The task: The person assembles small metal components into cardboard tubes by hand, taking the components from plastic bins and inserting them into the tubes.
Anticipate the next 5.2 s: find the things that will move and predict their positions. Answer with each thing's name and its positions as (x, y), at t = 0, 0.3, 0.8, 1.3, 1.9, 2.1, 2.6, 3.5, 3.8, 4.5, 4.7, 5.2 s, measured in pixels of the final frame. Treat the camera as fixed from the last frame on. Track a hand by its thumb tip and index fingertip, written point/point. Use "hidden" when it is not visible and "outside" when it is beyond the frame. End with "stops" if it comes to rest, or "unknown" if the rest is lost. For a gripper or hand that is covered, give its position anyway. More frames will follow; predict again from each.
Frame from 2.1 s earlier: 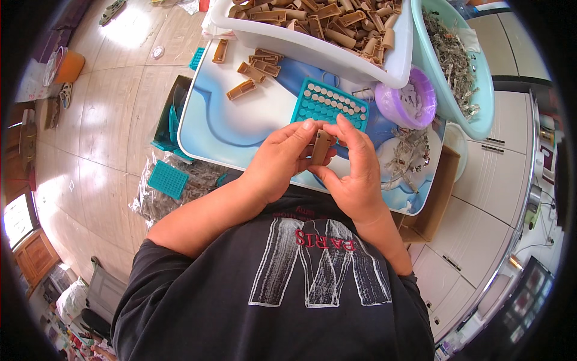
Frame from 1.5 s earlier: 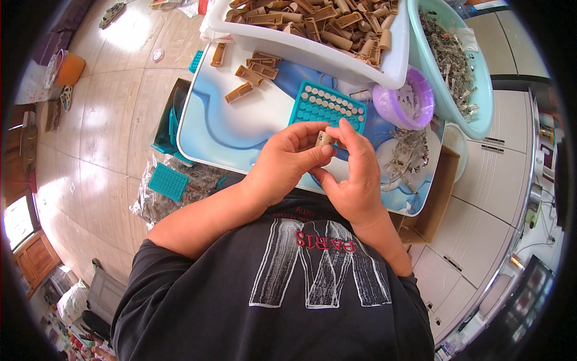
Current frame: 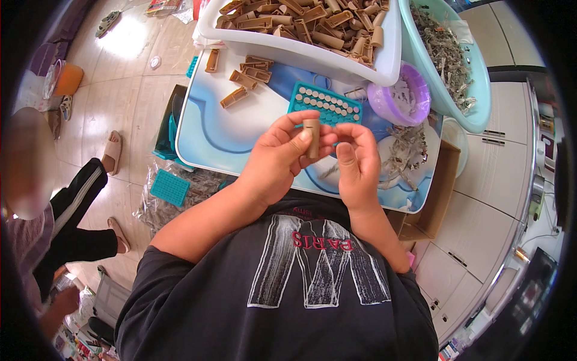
brown tube casing: (311, 138) (310, 136) (297, 135) (306, 145) (314, 151) (314, 149) (314, 152) (319, 156) (313, 145) (467, 165) (467, 192) hidden
brown half-tube shell: (234, 97) (234, 97) (234, 97) (234, 97) (234, 97) (234, 97) (234, 97) (234, 97) (234, 97) (234, 97) (232, 94) (244, 86)
small clear plastic tab: hidden hidden hidden hidden (347, 139) (338, 140) (327, 143) (329, 147) hidden hidden hidden hidden
left hand: (311, 132)/(317, 115) (304, 127)/(312, 113) (297, 120)/(303, 109) (301, 126)/(310, 120) (306, 132)/(321, 132) (305, 130)/(319, 131) (307, 133)/(324, 134) (313, 137)/(325, 137) (306, 129)/(314, 133) (244, 88)/(238, 79) (236, 96)/(226, 89) (239, 94)/(241, 80)
right hand: (338, 141)/(334, 138) (306, 157)/(322, 154) (389, 119)/(391, 112) (406, 87)/(404, 83) (356, 141)/(362, 140) (343, 145)/(350, 145) (333, 148)/(339, 145) (330, 147)/(335, 145) (325, 150)/(337, 150) (454, 180)/(440, 169) (467, 199)/(456, 195) (437, 183)/(438, 181)

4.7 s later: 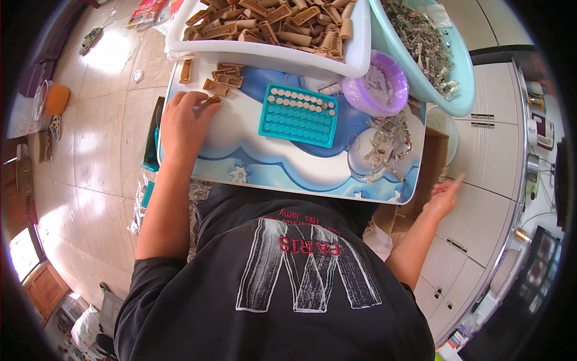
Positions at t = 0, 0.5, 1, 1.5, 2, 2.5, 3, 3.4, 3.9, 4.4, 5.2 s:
brown half-tube shell: (208, 102) (218, 93) (257, 138) hidden hidden hidden hidden hidden hidden hidden (306, 149)
LED wire string with circuit board: hidden hidden (442, 146) (450, 137) (453, 156) (362, 172) (384, 129) (382, 132) (372, 144) (342, 142) (309, 141)
left hand: (213, 103)/(204, 97) (215, 101)/(217, 86) (253, 122)/(265, 118) (303, 140)/(309, 150) (322, 153)/(328, 161) (343, 154)/(346, 163) (367, 149)/(360, 141) (376, 134)/(373, 135) (364, 146)/(363, 153) (338, 139)/(337, 151) (304, 125)/(323, 125)
right hand: (459, 187)/(447, 184) (426, 173)/(427, 171) (434, 151)/(432, 150) (434, 138)/(433, 136) (449, 160)/(449, 158) (378, 165)/(380, 162) (390, 133)/(392, 129) (384, 141)/(387, 136) (376, 144)/(378, 140) (348, 143)/(354, 143) (322, 140)/(328, 138)

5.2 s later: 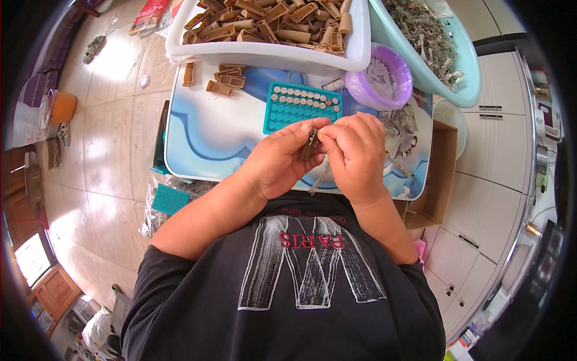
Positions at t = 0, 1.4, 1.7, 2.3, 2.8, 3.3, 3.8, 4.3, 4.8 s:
brown half-tube shell: (308, 146) (300, 135) (300, 133) (303, 130) (301, 156) (291, 144) stops
LED wire string with circuit board: (312, 138) (302, 133) (300, 132) (304, 128) (298, 133) stops
silver button cell: (335, 101) (335, 101) (335, 101) (335, 101) (335, 101) (324, 100) (292, 128) stops
silver button cell: hidden hidden hidden hidden hidden hidden (327, 101) (329, 100) (296, 129)
left hand: (307, 122)/(326, 121) (296, 114)/(307, 111) (294, 113)/(305, 109) (297, 115)/(308, 111) (302, 140)/(310, 138) (285, 132)/(298, 128) (288, 129)/(298, 125) stops
right hand: (325, 136)/(331, 134) (308, 159)/(320, 154) (307, 159)/(315, 153) (305, 157)/(306, 145) (314, 146)/(318, 145) (328, 109)/(330, 101) (302, 136)/(306, 130) (334, 107)/(336, 99) (303, 135)/(308, 129)

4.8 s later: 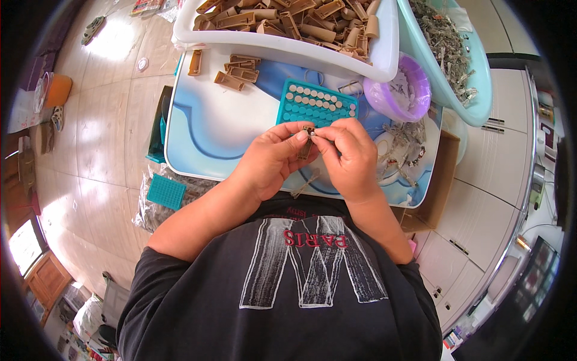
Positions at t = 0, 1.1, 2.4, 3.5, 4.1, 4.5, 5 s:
brown half-tube shell: (306, 144) (307, 146) (278, 151) (309, 154) (308, 151) (314, 148) (323, 154)
brown half-tube shell: (229, 81) (229, 81) (234, 76) (320, 150) (318, 151) (318, 144) (329, 150)
LED wire string with circuit board: (307, 136) (309, 138) (279, 148) hidden (311, 142) hidden hidden
left hand: (303, 132)/(311, 127) (304, 135)/(315, 131) (274, 132)/(289, 134) (312, 131)/(325, 129) (302, 127)/(324, 130) (321, 147)/(328, 132) (324, 163)/(323, 122)
right hand: (318, 139)/(325, 135) (320, 140)/(327, 136) (246, 89)/(241, 73) (320, 170)/(336, 135) (318, 172)/(331, 136) (318, 171)/(329, 136) (325, 157)/(333, 138)

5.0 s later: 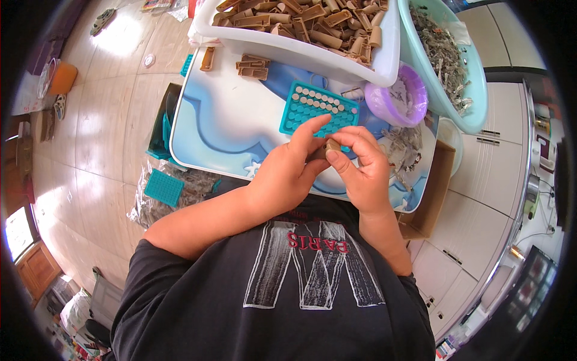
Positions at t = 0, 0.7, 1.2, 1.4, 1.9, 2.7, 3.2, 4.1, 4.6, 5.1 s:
brown half-tube shell: (325, 152) (323, 139) (309, 134) (314, 142) (313, 144) (321, 153) (322, 156) (324, 158) stops
brown half-tube shell: (330, 148) (324, 138) (309, 134) (315, 142) (314, 144) (323, 152) (323, 155) (325, 157) stops
small clear plastic tab: hidden hidden hidden hidden (399, 86) (334, 144) (334, 147) (335, 152) (335, 153) (334, 158)
left hand: (325, 161)/(326, 122) (320, 135)/(322, 117) (314, 128)/(313, 116) (314, 126)/(318, 119) (311, 125)/(321, 122) (319, 135)/(331, 138) (324, 139)/(332, 144) (325, 142)/(331, 144) (325, 145)/(334, 149) (324, 146)/(331, 152)
right hand: (326, 154)/(334, 137) (319, 156)/(341, 153) (370, 132)/(375, 129) (407, 97)/(409, 93) (400, 87)/(401, 87) (344, 155)/(345, 145) (343, 159)/(343, 148) (338, 159)/(344, 155) (339, 159)/(345, 154) (336, 163)/(344, 156)

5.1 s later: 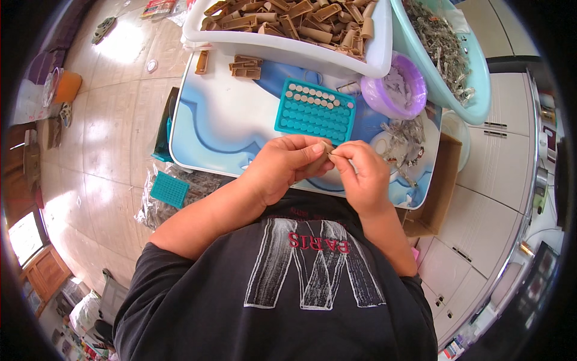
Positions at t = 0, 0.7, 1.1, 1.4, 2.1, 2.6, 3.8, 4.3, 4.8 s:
brown half-tube shell: (319, 158) (452, 169) hidden hidden hidden hidden hidden hidden hidden
brown half-tube shell: (320, 157) (452, 169) hidden hidden hidden hidden hidden hidden hidden
brown half-tube shell: (246, 72) (245, 74) (228, 91) (234, 111) hidden hidden hidden hidden hidden
LED wire string with circuit board: hidden (403, 179) (403, 179) (409, 179) (421, 157) (361, 173) (361, 173) (354, 157) (337, 161)
left hand: (319, 142)/(328, 148) (249, 83)/(250, 68) (237, 88)/(236, 79) (240, 83)/(244, 80) (357, 166)/(359, 174) (358, 165)/(360, 172) (360, 163)/(364, 168) (354, 169)/(359, 170) (341, 158)/(342, 169)
right hand: (333, 159)/(340, 151) (453, 201)/(447, 202) (440, 190)/(439, 187) (406, 178)/(413, 172) (433, 169)/(439, 160) (379, 183)/(379, 171) (389, 175)/(395, 149) (367, 164)/(368, 149) (350, 168)/(350, 154)

